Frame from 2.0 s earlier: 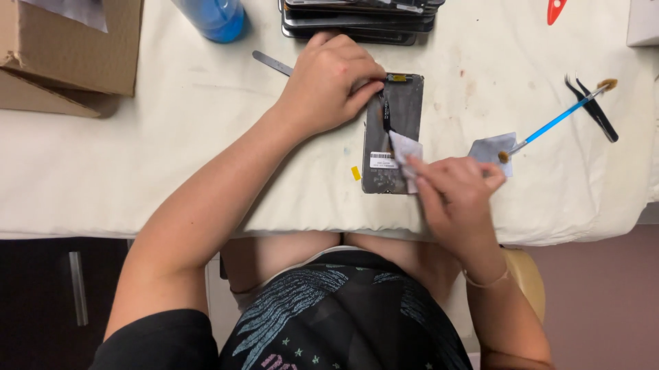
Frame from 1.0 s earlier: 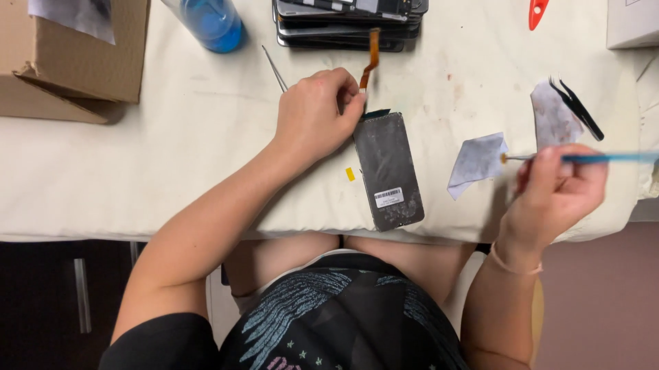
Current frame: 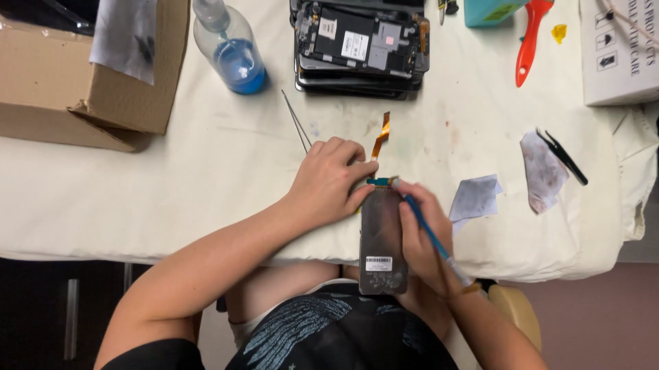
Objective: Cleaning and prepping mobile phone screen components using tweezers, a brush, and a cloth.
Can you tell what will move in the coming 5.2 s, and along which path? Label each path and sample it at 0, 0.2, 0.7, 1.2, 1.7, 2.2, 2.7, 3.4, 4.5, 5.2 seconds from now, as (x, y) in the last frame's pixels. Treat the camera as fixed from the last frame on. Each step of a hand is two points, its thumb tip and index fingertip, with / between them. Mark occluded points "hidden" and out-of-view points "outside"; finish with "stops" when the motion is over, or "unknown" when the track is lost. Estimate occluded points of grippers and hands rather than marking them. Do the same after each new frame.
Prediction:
blue double-ended brush: (432, 236) (446, 165) (430, 156) (444, 123) (445, 97) (507, 99) (501, 108) stops
white cloth with brown stains: (542, 171) (542, 171) (542, 171) (542, 171) (542, 171) (542, 171) (542, 171) (508, 156) (400, 115) (402, 113)
small gray smudged cloth: (475, 198) (475, 198) (475, 198) (475, 198) (475, 198) (475, 198) (465, 193) (456, 168) stops
left hand: (370, 187)/(375, 168) (371, 186)/(371, 152) (370, 187)/(366, 143) (371, 185)/(378, 149) (371, 183)/(382, 149) (378, 186)/(380, 144) (378, 187)/(381, 145) (378, 185)/(379, 144) (379, 186)/(385, 134) (376, 189)/(384, 136)
right hand: (406, 201)/(401, 188) (395, 166)/(390, 167) (386, 159)/(385, 163) (398, 130)/(394, 133) (405, 107)/(401, 110) (479, 126)/(494, 155) (457, 183)/(469, 194) (497, 150)/(506, 164) (406, 119)/(391, 121) (415, 117)/(393, 118)

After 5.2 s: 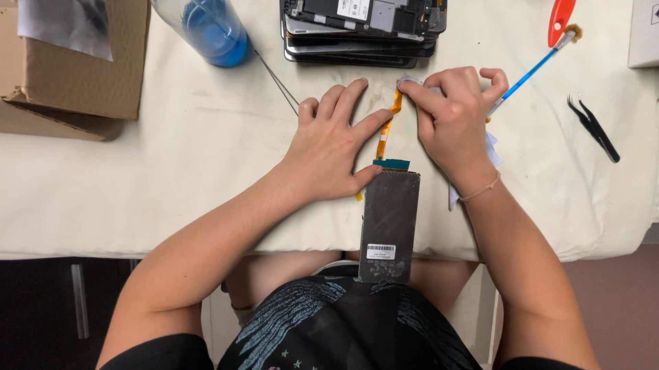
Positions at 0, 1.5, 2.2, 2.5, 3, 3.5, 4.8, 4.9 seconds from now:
blue double-ended brush: (531, 72) (437, 163) (452, 175) (475, 172) (548, 145) (544, 116) stops
white cloth with brown stains: (410, 84) (568, 117) (568, 117) (568, 117) (568, 117) (568, 117) (408, 168) (397, 166)
left hand: (379, 173)/(388, 112) (382, 189)/(389, 113) stops
right hand: (425, 88)/(399, 90) (409, 162)/(406, 165) (423, 164)/(413, 168) (441, 164)/(434, 166) (505, 140)/(506, 142) (465, 160)/(481, 156) (411, 170)/(393, 172) (393, 170)/(382, 168)

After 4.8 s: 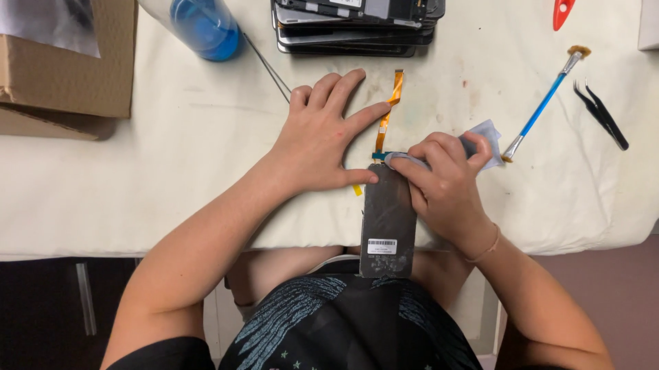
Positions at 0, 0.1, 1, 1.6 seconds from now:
white cloth with brown stains: (407, 160) (394, 158) (414, 164) (469, 153)
right hand: (410, 162)/(392, 165) (391, 163)/(380, 161) (414, 167)/(396, 169) (493, 164)/(471, 158)

